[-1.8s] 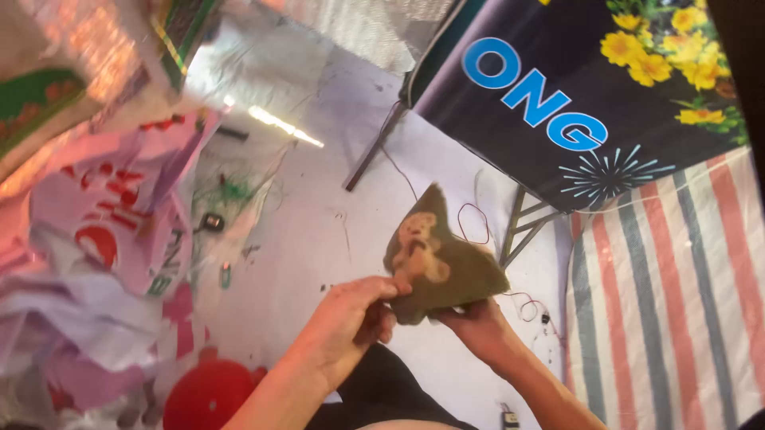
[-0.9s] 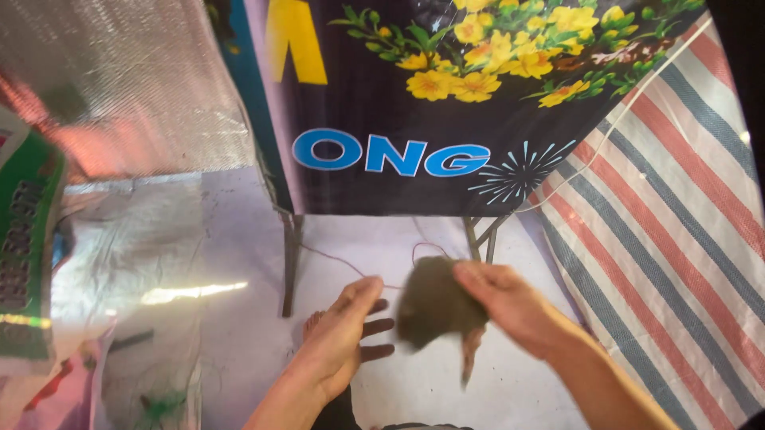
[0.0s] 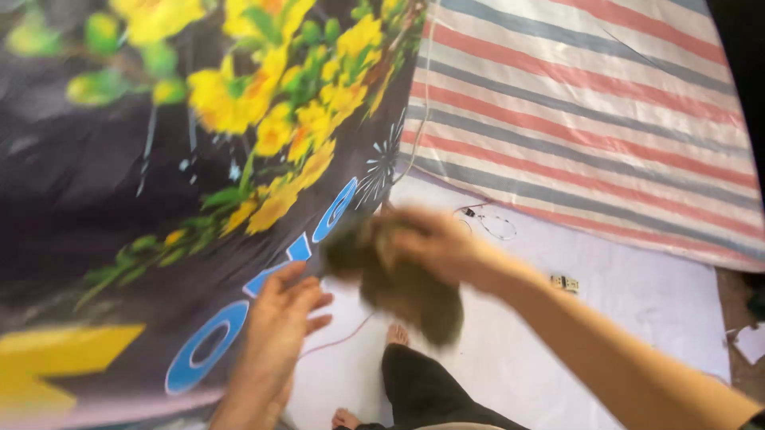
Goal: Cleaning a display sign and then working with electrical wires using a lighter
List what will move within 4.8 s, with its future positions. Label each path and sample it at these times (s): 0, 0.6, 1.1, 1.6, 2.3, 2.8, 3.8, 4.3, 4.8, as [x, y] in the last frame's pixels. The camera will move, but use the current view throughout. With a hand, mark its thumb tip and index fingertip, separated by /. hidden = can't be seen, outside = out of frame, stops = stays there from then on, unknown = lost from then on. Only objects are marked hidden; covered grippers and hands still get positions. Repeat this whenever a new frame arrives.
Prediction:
olive green cloth with bear print: [394, 277] [367, 287] [436, 20] outside [428, 6] [408, 41] [337, 221] [361, 34] [414, 90]
left hand: [316, 290]/[307, 266] [320, 186]/[304, 165] [306, 190]/[294, 166] [305, 201]/[297, 177] [309, 204]/[306, 185] [299, 209]/[301, 194] [289, 219]/[291, 203] [282, 229]/[286, 210] [280, 235]/[281, 219]
right hand: [401, 234]/[377, 218] [360, 234]/[349, 240] [413, 68]/[427, 50] outside outside [432, 21]/[423, 25] [346, 197]/[333, 186] [381, 34]/[386, 1] [472, 86]/[463, 80]

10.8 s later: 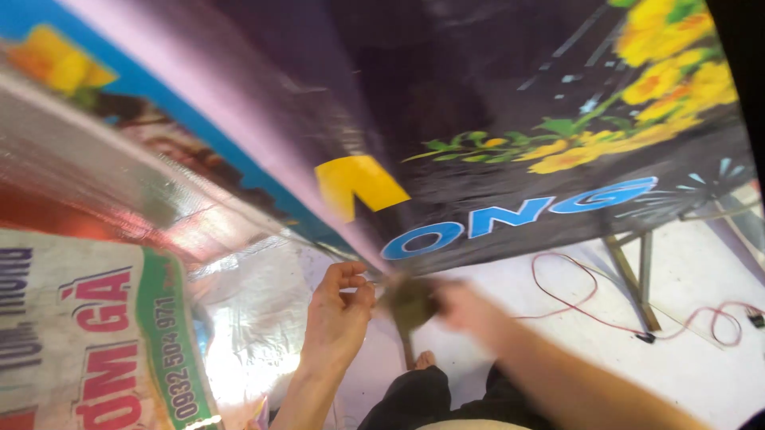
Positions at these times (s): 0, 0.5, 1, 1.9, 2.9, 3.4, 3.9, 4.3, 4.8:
olive green cloth with bear print: [410, 303] [642, 201] [380, 211] outside [203, 107] [378, 238] outside [521, 260] outside
left hand: [363, 291]/[368, 271] [301, 301]/[303, 280] [252, 277]/[236, 251] [278, 220]/[240, 193] [274, 227]/[249, 199] [283, 228]/[250, 198] [276, 235]/[228, 216] [340, 235]/[287, 215] [383, 240]/[353, 210]
right hand: [440, 300]/[432, 286] [671, 200]/[654, 190] [442, 195]/[430, 190] [667, 48]/[678, 44] [341, 139]/[264, 98] [405, 249]/[387, 238] outside [579, 198]/[581, 197] [575, 74]/[607, 27]

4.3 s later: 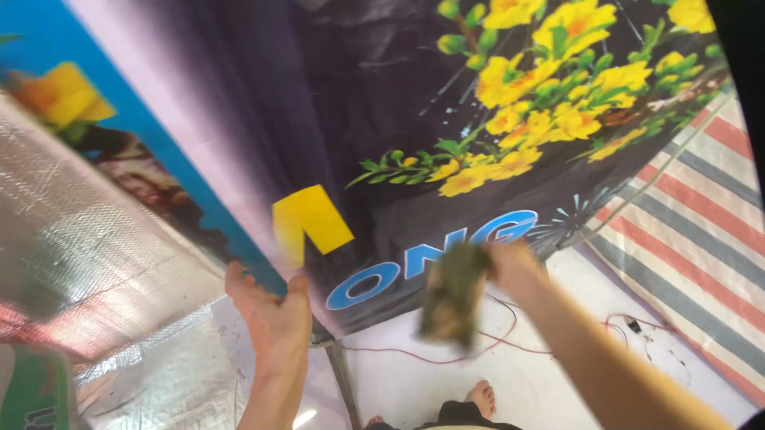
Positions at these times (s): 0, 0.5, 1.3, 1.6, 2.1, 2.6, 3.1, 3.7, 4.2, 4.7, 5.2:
olive green cloth with bear print: [454, 294] [423, 45] [328, 29] [326, 260] [344, 149] [572, 130] [525, 242] [703, 90] outside [565, 283] outside
left hand: [297, 276]/[239, 265] [337, 277]/[305, 255] [274, 284]/[238, 265] [239, 302]/[206, 281] [304, 307]/[296, 285] [369, 255]/[364, 234] [435, 230]/[437, 216] [490, 191]/[486, 175] [499, 186]/[495, 173] [497, 195]/[489, 182] [484, 211]/[477, 197]
right hand: [489, 235]/[490, 234] [469, 136]/[482, 107] [331, 213]/[325, 199] [359, 273]/[338, 269] [414, 161]/[405, 149] [614, 114]/[623, 105] [532, 229]/[533, 227] [647, 118]/[674, 91] outside [594, 247]/[586, 251] outside

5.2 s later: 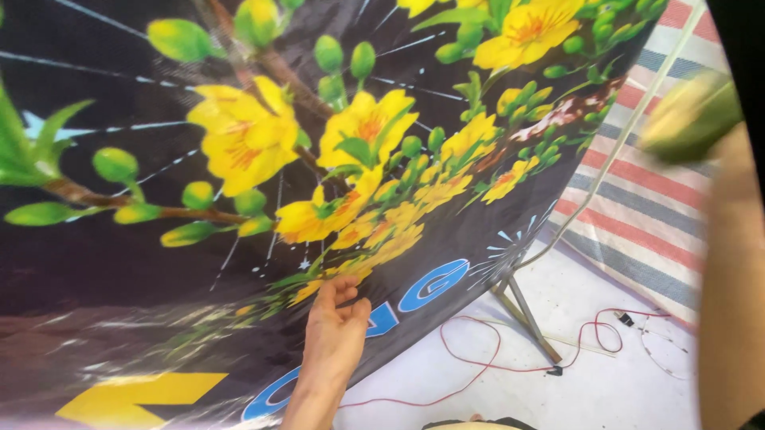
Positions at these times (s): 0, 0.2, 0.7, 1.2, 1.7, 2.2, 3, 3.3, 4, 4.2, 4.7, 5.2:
olive green cloth with bear print: [691, 117] [539, 244] [629, 191] [322, 416] [273, 425] [362, 377] [455, 308] [491, 281] outside [338, 360] outside outside
left hand: [362, 304]/[359, 282] [355, 314]/[354, 292] [310, 345]/[311, 321] [256, 399]/[252, 380] [269, 427]/[265, 397] [371, 370]/[361, 350] [388, 337]/[387, 344] [467, 285]/[486, 270] [263, 429]/[282, 420] [311, 380]/[317, 346] outside outside
right hand: [743, 121]/[734, 122] [553, 247]/[564, 242] [673, 173]/[666, 174] [333, 382]/[325, 385] [290, 395]/[287, 391] [480, 396]/[472, 385] outside outside [421, 393]/[416, 393] [388, 414]/[385, 415] outside [322, 423]/[337, 418]

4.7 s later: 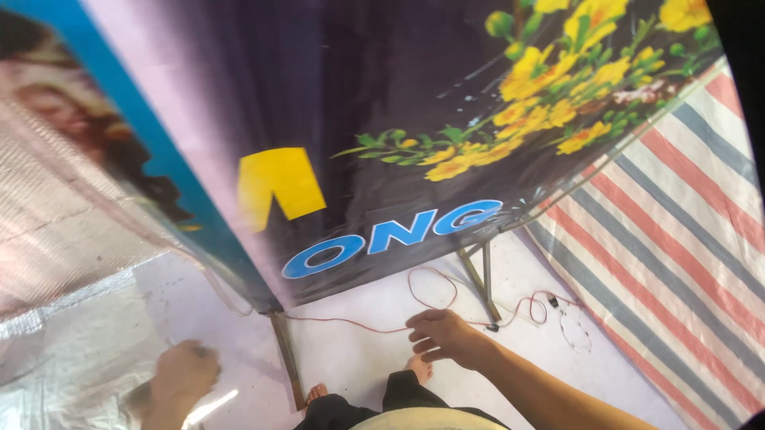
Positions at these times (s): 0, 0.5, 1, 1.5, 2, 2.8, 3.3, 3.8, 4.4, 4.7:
olive green cloth with bear print: [143, 398] [403, 311] [348, 280] [258, 228] [323, 284] [373, 328] [224, 276] [522, 348] [476, 131] [547, 347]
white power cable: [161, 245] [161, 245] [111, 227] [102, 240] [120, 240] [142, 234] stops
left hand: [210, 354]/[211, 358] [326, 309]/[317, 298] [196, 246]/[180, 239] [160, 264]/[161, 254] [156, 267]/[161, 255] [139, 286]/[115, 265] [231, 310]/[234, 299] [275, 300]/[285, 289] [394, 230]/[393, 225] [414, 204]/[406, 198]
right hand: [413, 322]/[407, 328] [399, 283]/[405, 285] [364, 156]/[361, 129] [309, 211]/[300, 206] [339, 321]/[326, 321] [373, 328]/[368, 323] [281, 296]/[246, 292] [521, 324]/[518, 316] [532, 149]/[517, 134] [533, 311]/[533, 310]

